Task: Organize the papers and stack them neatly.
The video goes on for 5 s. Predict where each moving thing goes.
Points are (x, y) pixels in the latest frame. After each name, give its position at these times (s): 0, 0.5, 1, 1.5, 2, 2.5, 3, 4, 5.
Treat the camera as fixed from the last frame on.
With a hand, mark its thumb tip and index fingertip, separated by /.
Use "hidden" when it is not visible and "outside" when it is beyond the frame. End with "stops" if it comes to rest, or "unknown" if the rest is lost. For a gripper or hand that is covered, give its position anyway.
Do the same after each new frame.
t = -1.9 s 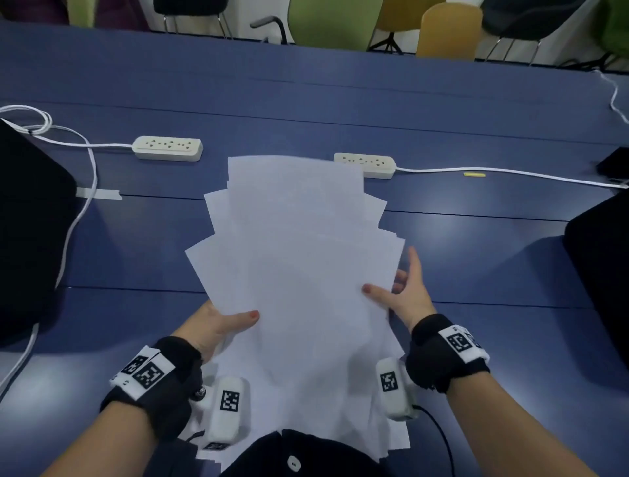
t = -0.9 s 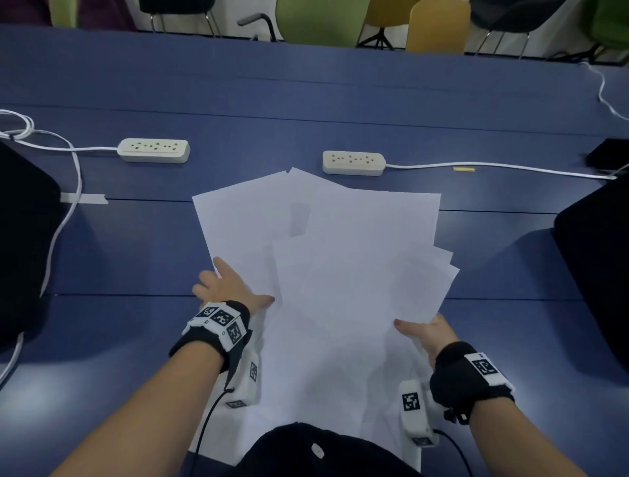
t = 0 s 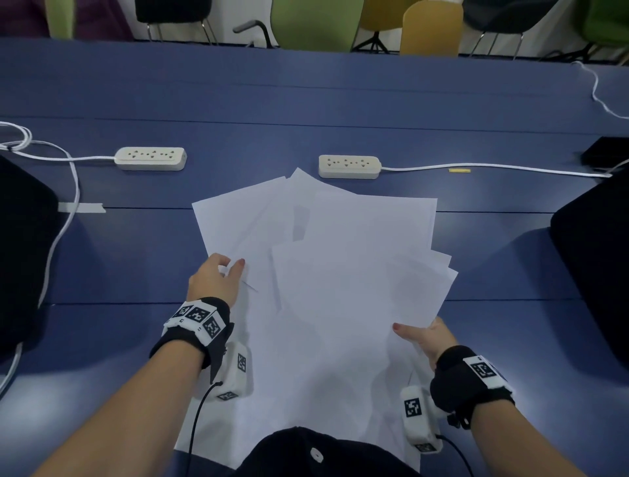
stack of white paper sheets: (322, 310) (320, 311) (313, 311) (313, 314) (316, 312) (328, 311) (319, 302) (331, 261) (323, 312)
left hand: (240, 260)/(232, 266) (226, 270)/(230, 270) (212, 285)/(216, 279) (219, 285)/(214, 282) (239, 308)/(228, 299) (281, 320)/(273, 302) (227, 301)/(223, 286) (266, 287)/(260, 265) (289, 297)/(255, 265)
right hand: (392, 328)/(396, 315) (392, 327)/(397, 315) (391, 328)/(396, 316) (391, 329)/(396, 317) (393, 328)/(395, 313) (392, 329)/(394, 314) (402, 327)/(405, 316) (391, 314)/(388, 317) (365, 337)/(363, 308)

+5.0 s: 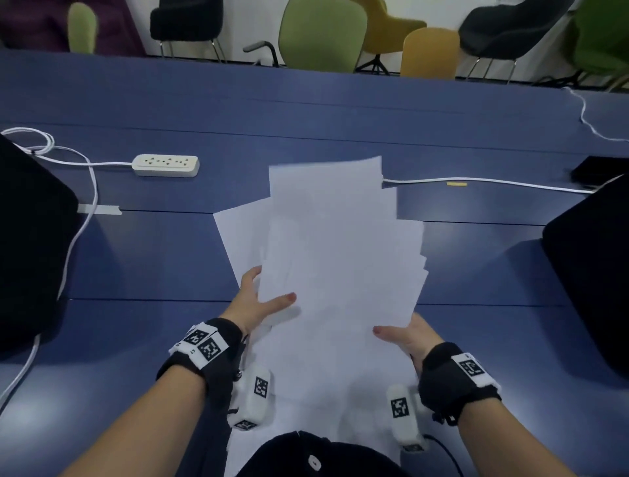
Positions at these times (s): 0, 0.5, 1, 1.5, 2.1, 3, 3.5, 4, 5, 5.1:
stack of white paper sheets: (329, 310) (295, 294) (269, 288) (261, 288) (269, 289) (285, 292) (325, 279) (322, 272) (303, 296) (300, 297)
left hand: (299, 293)/(265, 265) (255, 309)/(248, 291) (213, 298)/(209, 288) (215, 300)/(213, 287) (230, 297)/(222, 284) (225, 303)/(221, 290) (226, 308)/(224, 298) (231, 307)/(227, 295) (260, 280)/(268, 281) (248, 267)/(253, 278)
right hand: (369, 333)/(366, 309) (348, 285)/(355, 295) (358, 300)/(365, 285) (327, 295)/(353, 289) (343, 297)/(370, 290) (369, 297)/(367, 291) (479, 229)/(481, 216) (412, 260)/(412, 246) (345, 314)/(349, 283) (342, 312)/(348, 278)

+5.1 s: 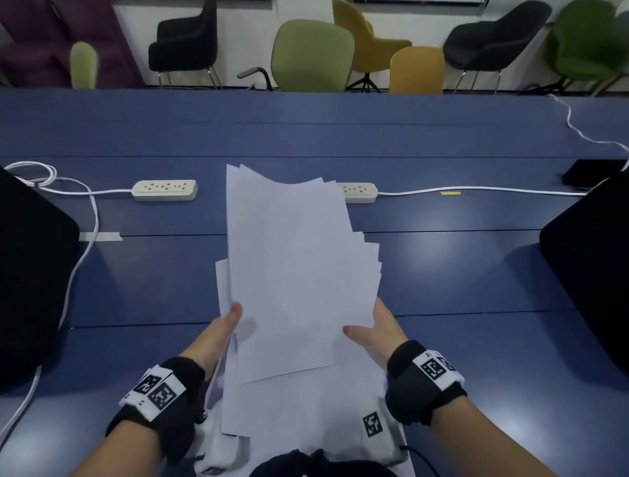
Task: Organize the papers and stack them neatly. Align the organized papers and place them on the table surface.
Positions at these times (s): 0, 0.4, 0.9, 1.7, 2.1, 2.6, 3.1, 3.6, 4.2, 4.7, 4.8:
stack of white paper sheets: (300, 315) (277, 305) (262, 321) (266, 323) (285, 274) (318, 131) (318, 155) (329, 209) (319, 272) (324, 268) (327, 282)
left hand: (247, 287)/(253, 298) (228, 328)/(226, 309) (216, 348)/(214, 331) (221, 345)/(221, 329) (250, 317)/(248, 293) (270, 223)/(265, 205) (259, 237)/(257, 222) (271, 297)/(261, 267) (280, 320)/(256, 268) (278, 308)/(268, 272) (277, 318)/(261, 262)
right hand: (343, 327)/(348, 293) (354, 299)/(357, 298) (338, 324)/(349, 319) (314, 328)/(319, 323) (343, 308)/(336, 284) (384, 226)/(387, 231) (387, 238)/(388, 229) (398, 294)/(403, 283) (384, 299)/(392, 275) (384, 304)/(411, 268) (379, 313)/(404, 262)

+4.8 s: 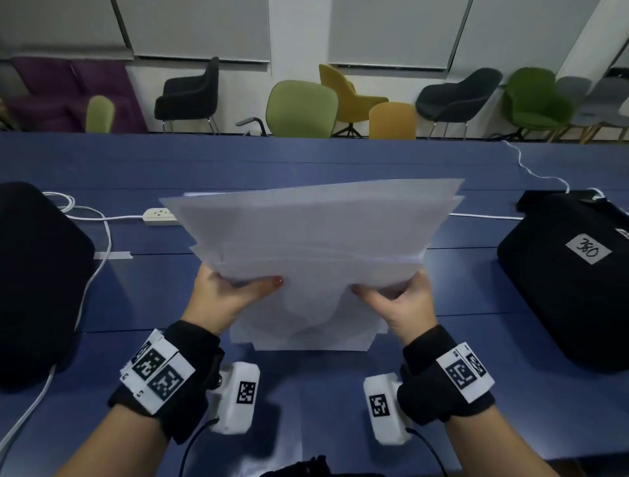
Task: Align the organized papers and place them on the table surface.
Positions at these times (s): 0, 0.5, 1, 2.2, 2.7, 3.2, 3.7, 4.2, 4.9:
stack of white paper sheets: (314, 264) (312, 262) (310, 247) (307, 283) (305, 288) (306, 249) (308, 237) (310, 264) (297, 289)
left hand: (278, 284)/(266, 247) (277, 282)/(261, 247) (267, 270)/(260, 250) (265, 280)/(252, 250) (268, 278)/(262, 262) (264, 261)/(261, 243) (267, 251)/(261, 237) (272, 292)/(265, 276) (271, 290)/(268, 270)
right hand: (354, 287)/(373, 254) (353, 284)/(375, 256) (356, 284)/(363, 270) (347, 288)/(371, 240) (351, 293)/(350, 279) (347, 280)/(347, 269) (347, 270)/(347, 263) (344, 290)/(361, 262) (298, 270)/(284, 220)

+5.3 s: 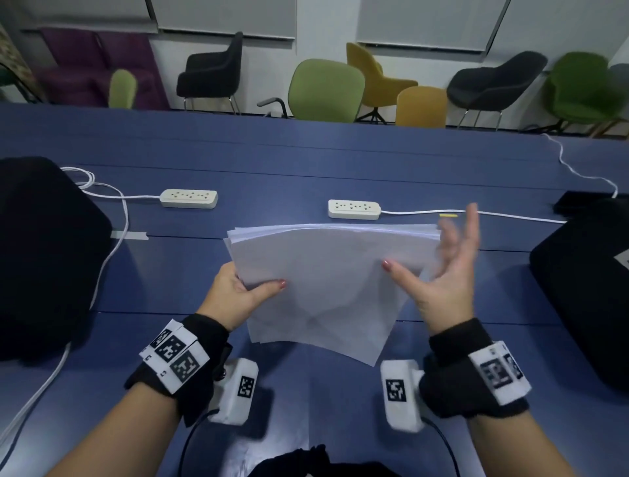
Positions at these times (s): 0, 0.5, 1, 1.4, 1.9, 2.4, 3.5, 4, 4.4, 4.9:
stack of white paper sheets: (326, 287) (330, 287) (326, 286) (322, 280) (322, 273) (321, 278) (313, 256) stops
left hand: (287, 285)/(279, 263) (294, 288)/(294, 278) (272, 257)/(252, 190) (272, 260)/(264, 203) (288, 276)/(292, 264) (283, 298)/(283, 289) (256, 265)/(254, 256) (258, 267)/(258, 263) (269, 276)/(264, 266) (241, 204)/(238, 214)
right hand: (381, 255)/(447, 203) (367, 300)/(369, 295) (388, 274)/(428, 211) (394, 269)/(395, 217) (362, 294)/(365, 291) (353, 312)/(354, 306) (375, 271)/(370, 263) (371, 280)/(374, 279) (363, 286)/(371, 280) (399, 220)/(394, 233)

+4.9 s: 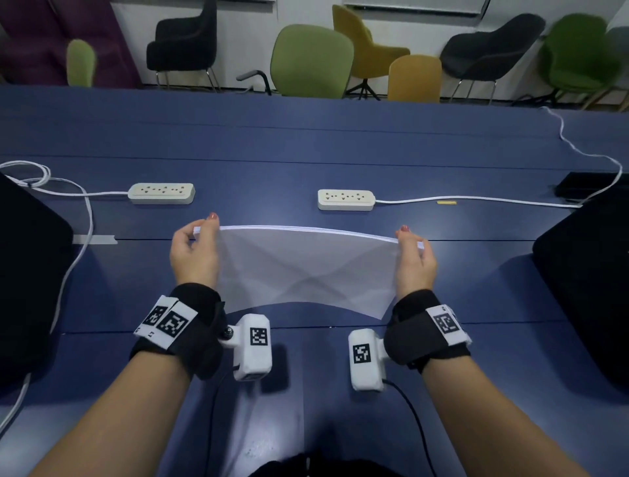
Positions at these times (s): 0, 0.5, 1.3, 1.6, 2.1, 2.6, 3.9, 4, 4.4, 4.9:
stack of white paper sheets: (307, 268) (306, 267) (302, 262) (303, 258) (300, 252) (300, 256) (304, 238) (301, 224) (311, 238) (313, 244)
left hand: (214, 211)/(211, 222) (216, 217)/(216, 226) (210, 220)/(227, 232) (216, 222)/(229, 232) (237, 266)/(232, 257) (237, 281)/(233, 277) (253, 269)/(252, 250) (252, 243)/(253, 229) (261, 259)/(265, 250) (249, 211)/(209, 139)
right hand: (400, 223)/(394, 237) (392, 222)/(394, 240) (392, 229)/(391, 258) (385, 229)/(385, 245) (367, 274)/(363, 271) (367, 280)/(365, 280) (360, 262)/(352, 245) (360, 253)/(355, 237) (360, 271)/(354, 253) (388, 220)/(431, 150)

